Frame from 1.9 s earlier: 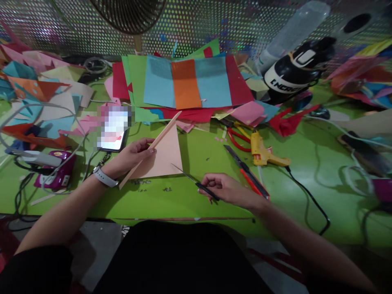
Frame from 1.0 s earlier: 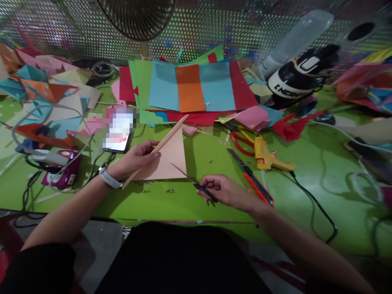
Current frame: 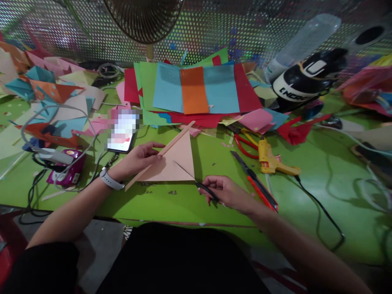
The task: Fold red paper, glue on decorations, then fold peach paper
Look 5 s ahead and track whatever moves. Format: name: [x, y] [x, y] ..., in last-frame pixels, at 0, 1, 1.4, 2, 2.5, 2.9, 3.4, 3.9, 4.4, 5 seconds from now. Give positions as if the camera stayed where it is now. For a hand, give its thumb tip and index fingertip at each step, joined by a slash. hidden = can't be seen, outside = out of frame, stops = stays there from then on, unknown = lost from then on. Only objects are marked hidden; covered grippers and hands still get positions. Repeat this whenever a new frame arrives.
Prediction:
peach folded paper: [175, 162] [175, 167] [173, 167] [173, 168] [171, 170] [172, 174] [170, 176] [171, 178] [170, 177] [171, 165]
black scissors: [198, 184] [197, 190] [196, 191] [196, 193] [231, 188] [226, 184] [231, 193] [237, 206] [237, 206] [234, 183]
left hand: [165, 157]/[166, 149] [157, 168]/[161, 165] [154, 172]/[160, 166] [152, 169]/[160, 162] [148, 168]/[157, 163] [150, 168]/[157, 165] [144, 171]/[155, 167] [147, 172]/[143, 170] [160, 169]/[162, 162] [164, 160]/[157, 161]
right hand: [195, 193]/[203, 194] [191, 198]/[201, 200] [192, 197]/[200, 199] [191, 197]/[200, 199] [226, 195]/[232, 197] [226, 178]/[231, 178] [188, 164]/[183, 162] [179, 163]/[187, 162] [180, 162]/[181, 160] [235, 184]/[238, 180]

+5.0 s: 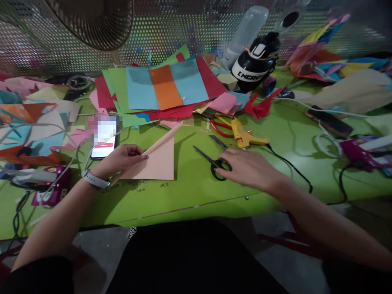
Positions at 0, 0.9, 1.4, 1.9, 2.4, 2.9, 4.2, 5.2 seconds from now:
peach folded paper: [157, 162] [156, 151] [154, 149] [159, 155] [160, 157] [160, 156] [161, 159] [161, 160]
black scissors: [213, 163] [211, 164] [196, 173] [185, 172] [185, 171] [184, 172] [181, 173] [181, 174]
left hand: [149, 158]/[143, 161] [146, 152]/[141, 154] [144, 149]/[140, 151] [149, 154]/[145, 156] [151, 155]/[146, 158] stops
right hand: [217, 166]/[220, 162] [215, 175]/[217, 171] [202, 183]/[204, 182] [187, 181]/[192, 180] [182, 182]/[190, 178] [180, 181]/[190, 178] [176, 183]/[187, 180] [177, 184]/[187, 181]

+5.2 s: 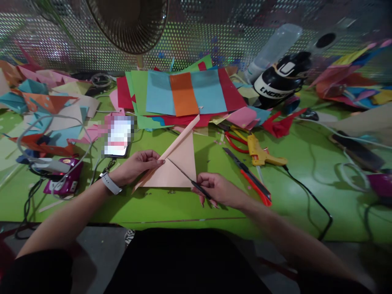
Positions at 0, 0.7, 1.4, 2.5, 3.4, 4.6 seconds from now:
peach folded paper: [173, 165] [175, 169] [171, 176] [170, 176] [172, 179] [173, 176]
black scissors: [193, 183] [223, 170] stops
left hand: [165, 162]/[159, 163] [165, 162]/[163, 161] [164, 169]/[166, 166] [160, 171]/[163, 171] [160, 181]/[170, 173] [161, 184]/[171, 175]
right hand: [188, 193]/[198, 191] [228, 164]/[226, 155] [186, 180]/[180, 179] [177, 169]/[176, 165] [177, 165]/[173, 162] [177, 201]/[176, 179]

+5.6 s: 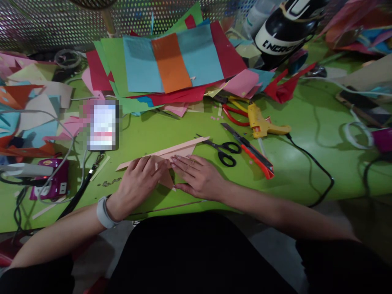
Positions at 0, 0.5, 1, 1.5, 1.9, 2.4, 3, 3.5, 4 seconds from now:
left hand: [154, 174]/[165, 164] [158, 175]/[169, 165] [159, 177]/[168, 167] [160, 180]/[170, 167] [167, 180]/[169, 168] [184, 164]/[170, 183] [175, 170]/[166, 189] [177, 174]/[165, 193] [154, 164]/[155, 154]
right hand: [175, 185]/[171, 165] [174, 186]/[170, 167] [174, 187]/[171, 167] [176, 190]/[171, 166] [184, 189]/[178, 163] [184, 189]/[178, 163] [185, 188]/[179, 164] [191, 185]/[185, 164] [178, 191]/[173, 182]

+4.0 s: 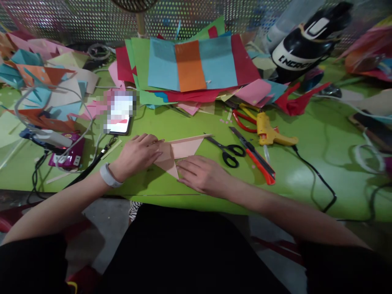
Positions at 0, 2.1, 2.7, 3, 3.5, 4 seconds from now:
peach folded paper: [171, 156] [166, 135] [175, 137] [165, 152] stops
left hand: [160, 151]/[163, 143] [159, 150]/[165, 148] [152, 138]/[160, 129] [155, 146]/[165, 140] [157, 145]/[165, 141] [153, 150]/[160, 147]
right hand: [179, 178]/[176, 170] [189, 132]/[192, 108] [199, 136]/[202, 103] [183, 142]/[178, 134] [181, 143]/[177, 143] [185, 153]/[178, 147]

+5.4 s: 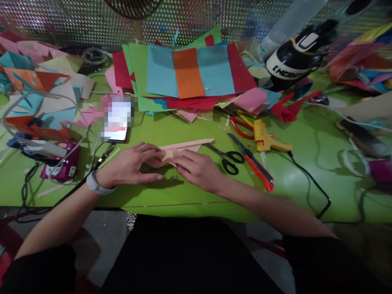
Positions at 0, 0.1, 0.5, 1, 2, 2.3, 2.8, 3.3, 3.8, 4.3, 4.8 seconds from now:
left hand: [162, 175]/[165, 160] [165, 172]/[165, 164] [162, 160]/[162, 156] [173, 176]/[169, 156] [165, 147]/[167, 145] [165, 146]/[168, 144] [165, 146]/[169, 145] [165, 147]/[167, 146] [161, 150]/[166, 149] [164, 152]/[168, 149] [164, 148]/[171, 142]
right hand: [175, 165]/[171, 163] [173, 164]/[170, 163] [176, 161]/[171, 156] [177, 161]/[173, 157] [175, 157]/[175, 155] [175, 156]/[175, 155] [175, 155]/[175, 153] [174, 154]/[173, 150] [182, 181]/[178, 168] [174, 161]/[174, 160] [169, 159]/[175, 159]

